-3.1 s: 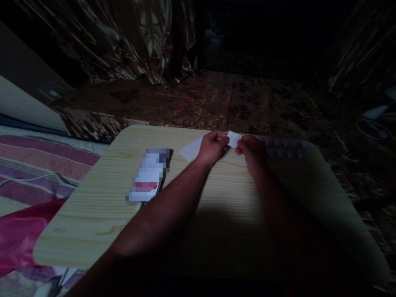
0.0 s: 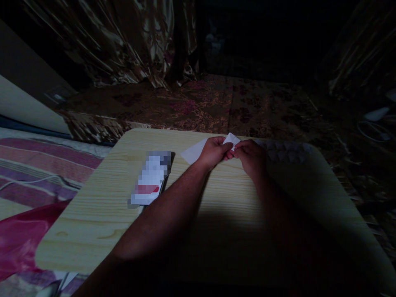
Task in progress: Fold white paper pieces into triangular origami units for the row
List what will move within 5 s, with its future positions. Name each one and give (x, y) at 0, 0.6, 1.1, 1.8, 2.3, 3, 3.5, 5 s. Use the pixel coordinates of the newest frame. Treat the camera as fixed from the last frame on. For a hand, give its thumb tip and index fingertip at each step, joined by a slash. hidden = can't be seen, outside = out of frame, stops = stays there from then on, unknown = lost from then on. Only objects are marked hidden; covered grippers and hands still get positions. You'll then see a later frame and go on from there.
left hand: (235, 145)/(233, 149) (236, 143)/(232, 147) (236, 143)/(233, 148) (237, 144)/(233, 149) (238, 144)/(233, 148) (238, 151)/(236, 152) (237, 153)/(235, 153) (238, 156)/(236, 156)

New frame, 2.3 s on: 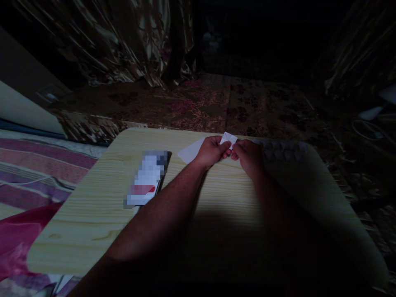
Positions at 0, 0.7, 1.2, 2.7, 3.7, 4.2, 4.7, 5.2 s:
left hand: (234, 143)/(230, 148) (234, 150)/(232, 151) (233, 152)/(231, 152) (235, 155)/(233, 155) unknown

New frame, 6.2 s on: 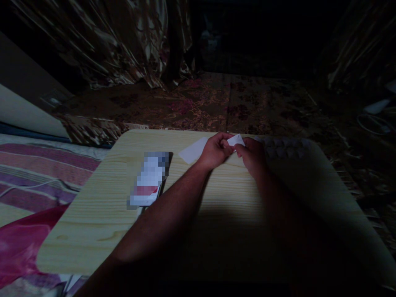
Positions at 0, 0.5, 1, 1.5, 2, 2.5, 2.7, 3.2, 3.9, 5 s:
small folded white paper: (236, 141) (233, 140) (232, 138) (229, 143) (230, 148) (231, 148) (229, 144) (230, 143) (229, 147) (227, 154)
left hand: (238, 149)/(234, 141) (237, 150)/(232, 139) (235, 148)/(230, 139) (231, 140)/(227, 134) (234, 147)/(232, 137) (234, 149)/(234, 141) (233, 145)/(230, 137) (235, 145)/(231, 141) (231, 146)/(229, 137) (231, 148)/(230, 144)
right hand: (236, 146)/(238, 150) (234, 144)/(237, 151) (234, 144)/(238, 152) (231, 146)/(234, 149) (234, 143)/(235, 144) (235, 142)/(237, 143) (235, 142)/(239, 140) (234, 145)/(235, 143) (234, 145)/(237, 142) (231, 150)/(232, 148)

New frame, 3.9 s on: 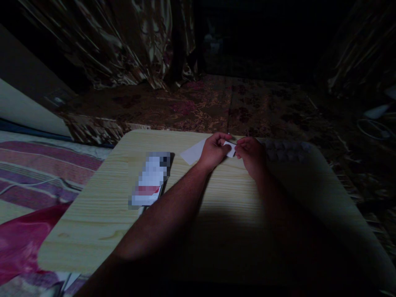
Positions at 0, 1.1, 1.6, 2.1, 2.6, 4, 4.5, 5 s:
small folded white paper: (230, 149) (229, 155) (229, 157) (232, 157) stops
left hand: (232, 148)/(230, 139) (232, 150)/(231, 146) (234, 152)/(233, 148) (235, 154)/(234, 148) (234, 156)/(235, 147) (235, 157)/(231, 145) stops
right hand: (235, 147)/(238, 144) (232, 152)/(233, 150) (233, 152)/(234, 151) stops

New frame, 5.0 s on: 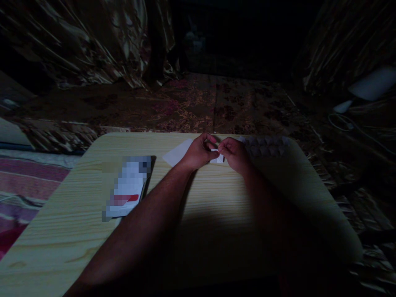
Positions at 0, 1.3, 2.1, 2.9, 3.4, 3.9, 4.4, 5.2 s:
left hand: (220, 156)/(215, 143) (221, 152)/(216, 150) (218, 149)/(213, 148) stops

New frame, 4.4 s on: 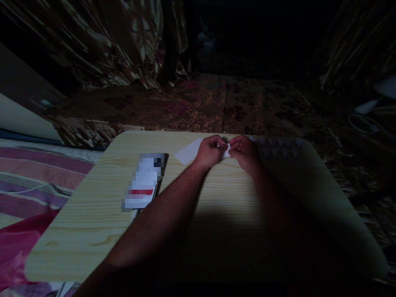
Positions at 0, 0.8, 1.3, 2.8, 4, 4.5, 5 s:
small folded white paper: (226, 150) (226, 149) (227, 150) (224, 139) stops
right hand: (228, 152)/(231, 144) (229, 151)/(232, 143) (230, 147)/(230, 146) (229, 146)/(230, 142) (230, 147)/(227, 150) (229, 148)/(227, 151) (230, 142)/(229, 149)

